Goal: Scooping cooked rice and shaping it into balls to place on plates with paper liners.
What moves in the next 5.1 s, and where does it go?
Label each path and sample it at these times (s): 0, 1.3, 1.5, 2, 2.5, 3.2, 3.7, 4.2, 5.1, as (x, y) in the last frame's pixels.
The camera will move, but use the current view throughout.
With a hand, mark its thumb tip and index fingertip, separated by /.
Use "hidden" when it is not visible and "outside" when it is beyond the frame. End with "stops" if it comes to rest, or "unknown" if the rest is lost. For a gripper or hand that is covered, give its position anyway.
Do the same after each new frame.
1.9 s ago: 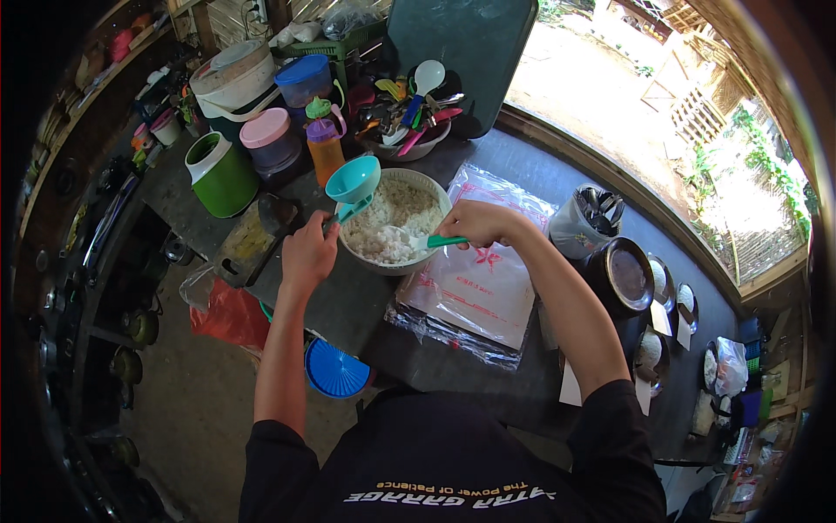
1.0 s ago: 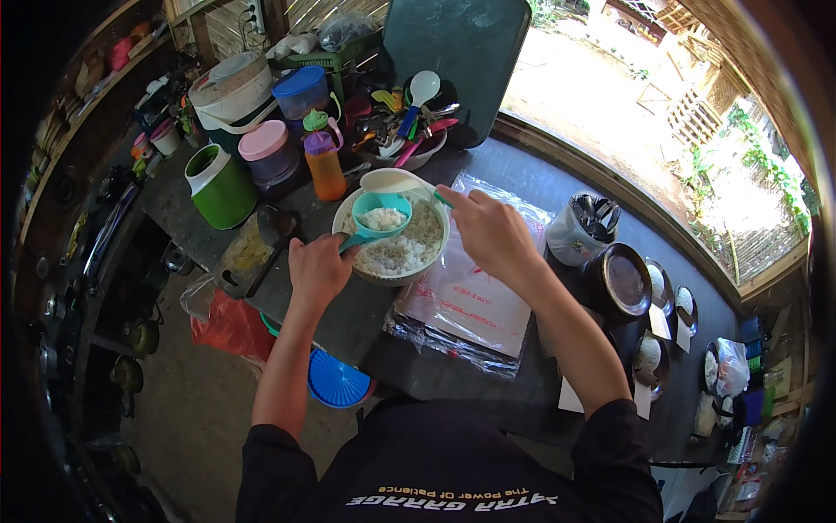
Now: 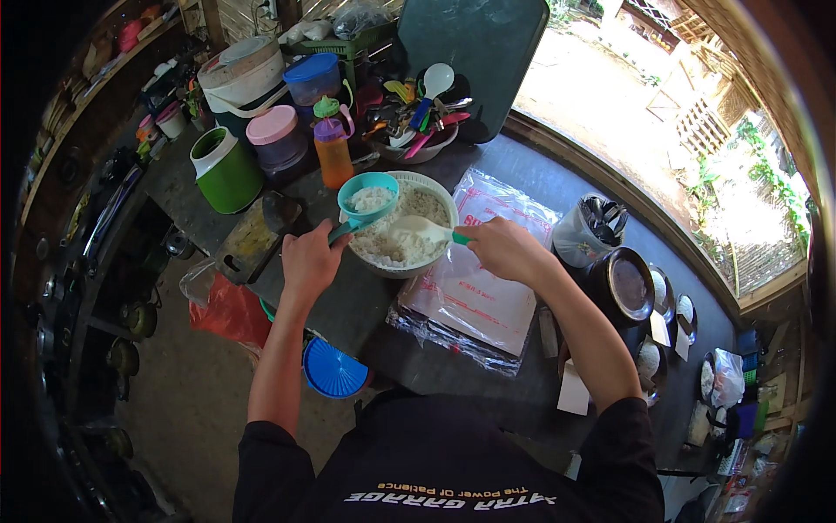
teal plastic scoop: (367, 200) (382, 206) (384, 208) (393, 216) (392, 218) (360, 197) (355, 194) (367, 202) (378, 214)
white rice spoon with green handle: (426, 230) (411, 171) (404, 173) (416, 185) (414, 192) (437, 176) (381, 230) (403, 249) (401, 180)
left hand: (349, 234)/(330, 235) (358, 234)/(345, 231) (360, 233)/(348, 228) (370, 235)/(356, 231) (368, 239)/(355, 236) (340, 228)/(326, 227) (341, 227)/(329, 221) (351, 233)/(340, 232) (355, 236)/(339, 235)
right hand: (474, 245)/(461, 232) (464, 208)/(453, 183) (465, 216)/(457, 187) (472, 203)/(465, 194) (467, 204)/(461, 192) (476, 199)/(474, 186) (436, 241)/(425, 225) (444, 246)/(435, 241) (460, 211)/(454, 191)

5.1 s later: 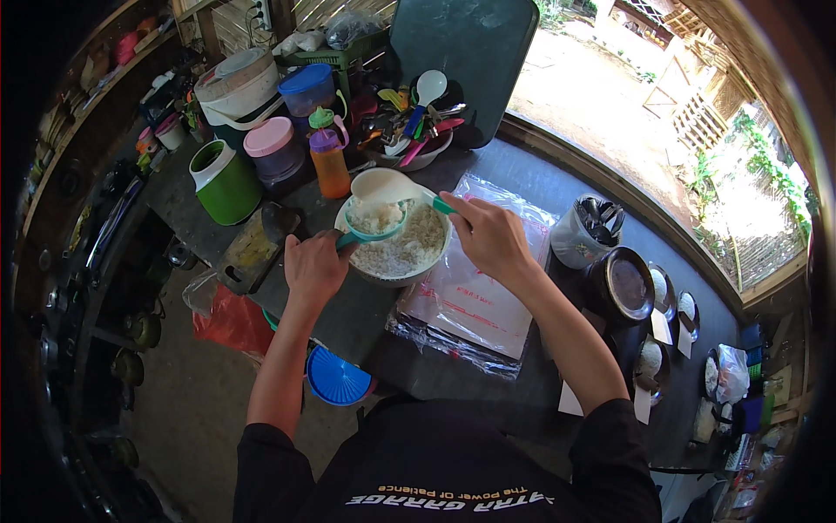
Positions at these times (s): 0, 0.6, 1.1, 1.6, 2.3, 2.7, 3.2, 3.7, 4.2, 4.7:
teal plastic scoop: (374, 222) (369, 228) (358, 211) (358, 214) (351, 211) (351, 209) (371, 214) (381, 223) (382, 221) (378, 227)
white rice spoon with green handle: (395, 188) (389, 203) (414, 229) (396, 262) (379, 248) (408, 249) (394, 187) (401, 200) (396, 194) (398, 207)
left hand: (352, 245)/(336, 244) (350, 246)/(334, 243) (339, 243)/(325, 242) (341, 246)/(328, 241) (341, 243)/(327, 239) (337, 238)/(322, 229) (354, 237)/(337, 233) (362, 241)/(346, 238) (365, 239)/(349, 236) (357, 245)/(342, 241)
right hand: (453, 217)/(447, 198) (439, 220)/(434, 207) (467, 240)/(453, 228) (443, 257)/(434, 248) (429, 261)/(416, 246) (457, 250)/(449, 243) (469, 210)/(448, 186) (451, 216)/(445, 207) (451, 210)/(438, 204) (453, 220)/(448, 212)

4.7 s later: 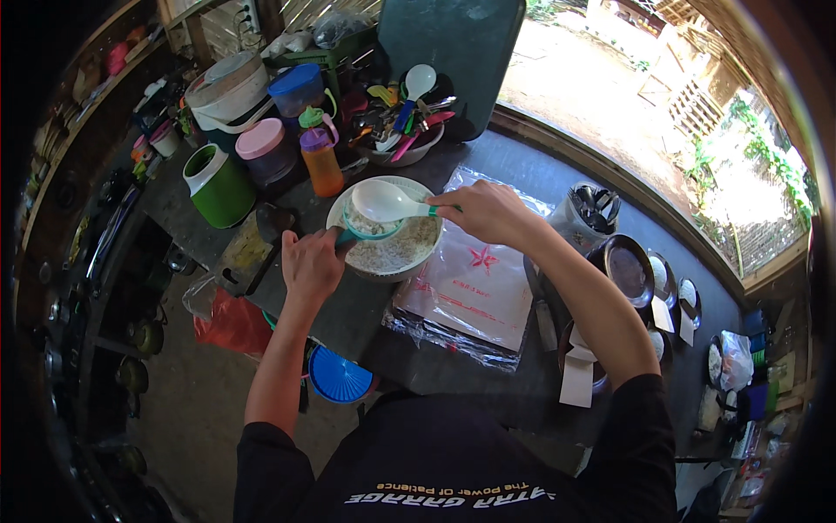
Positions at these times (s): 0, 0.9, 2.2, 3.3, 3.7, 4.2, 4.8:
teal plastic scoop: (371, 224) (366, 218) (367, 220) (370, 229) (358, 216) (388, 232) (534, 312)
white rice spoon with green handle: (389, 203) (385, 192) (400, 193) (386, 207) (423, 187) (431, 249) (394, 226)
left hand: (350, 242)/(335, 239) (347, 240)/(335, 234) (344, 246)/(332, 243) (354, 239)/(340, 238) (337, 247)/(325, 244) (354, 268)/(348, 260) (501, 350)/(502, 323)
right hand: (445, 213)/(439, 205) (436, 200)/(429, 197) (447, 207)/(441, 205) (439, 224)/(431, 216) (457, 216)/(455, 208) (454, 253)/(455, 236) (507, 340)/(497, 327)

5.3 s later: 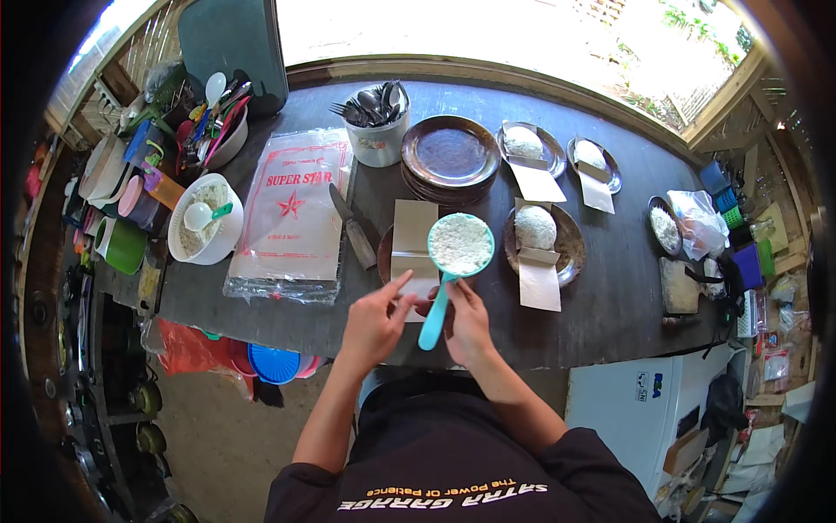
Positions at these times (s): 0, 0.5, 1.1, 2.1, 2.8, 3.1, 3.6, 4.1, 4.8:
teal plastic scoop: (458, 250) (474, 242) (456, 231) (464, 213) (384, 246) (303, 249) (195, 228) stops
left hand: (415, 303)/(408, 281) (400, 262)/(401, 257) (401, 265)/(406, 260) (413, 264)/(408, 261) (361, 261)/(349, 241) (282, 266)/(278, 260) (205, 259)/(201, 248) (224, 265)/(205, 251) (405, 270)/(401, 260)
right hand: (451, 282)/(439, 279) (489, 270)/(475, 262) (470, 260)/(473, 239) (472, 252)/(502, 227) (400, 290)/(390, 270) (324, 289)/(323, 266) (222, 261)/(218, 241) (268, 266)/(263, 250) (444, 271)/(446, 262)

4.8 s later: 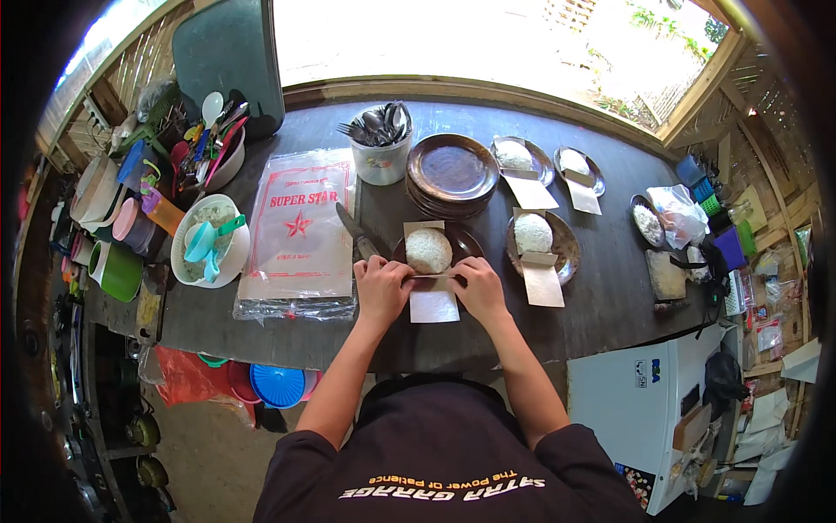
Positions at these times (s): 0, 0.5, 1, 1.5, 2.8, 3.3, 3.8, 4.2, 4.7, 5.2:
dark brown plate: (447, 261) (447, 261) (447, 261) (447, 261) (447, 261) (447, 261) (447, 261) (439, 267) (461, 271) (533, 264)
glossy brown plate: (547, 247) (547, 247) (547, 247) (546, 249) (588, 244) (590, 231) (602, 228) stops
folded brown paper liner: (431, 277) (426, 272) (423, 275) (423, 275) (423, 275) (423, 275) (423, 275) (421, 278) (443, 282) (522, 272)
molded rice ball: (428, 250) (425, 245) (427, 247) (427, 247) (427, 247) (427, 247) (427, 247) (421, 248) (441, 252) (517, 245)
paper liner with rice ball: (537, 255) (537, 255) (537, 255) (535, 255) (576, 251) (578, 238) (592, 233) stops
left hand: (414, 282)/(410, 273) (407, 271)/(401, 263) (404, 279)/(388, 243) (474, 299)/(471, 264) (567, 267)/(545, 243) (569, 255)/(546, 230) (494, 270)/(477, 247) (386, 272)/(360, 263) (403, 286)/(380, 266) (497, 286)/(483, 263)
right hand: (451, 281)/(452, 271) (442, 268)/(447, 264) (473, 275)/(483, 254) (562, 284)/(575, 273) (599, 263)/(605, 247) (600, 250)/(605, 238) (562, 265)/(560, 252) (469, 280)/(470, 256) (486, 280)/(487, 256) (556, 271)/(559, 256)

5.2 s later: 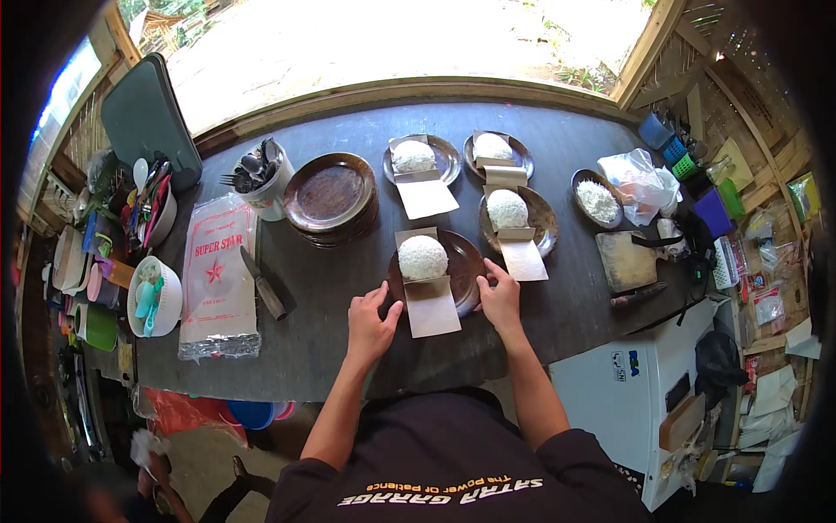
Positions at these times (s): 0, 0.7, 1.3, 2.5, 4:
dark brown plate: (444, 275) (447, 255) stops
folded brown paper liner: (427, 288) (430, 264) stops
molded rice ball: (422, 258) (427, 240) stops
paper liner with rice ball: (418, 175) (418, 175) (417, 180) (412, 174) (399, 177)
left hand: (400, 306)/(385, 283) (399, 265)/(388, 242) (399, 188)/(394, 181) (390, 171)/(391, 168) (471, 142)/(465, 139)
right hand: (478, 277)/(483, 259) (474, 251)/(480, 237) (434, 188)/(434, 176) (425, 171)/(432, 164) (504, 178)/(507, 174)

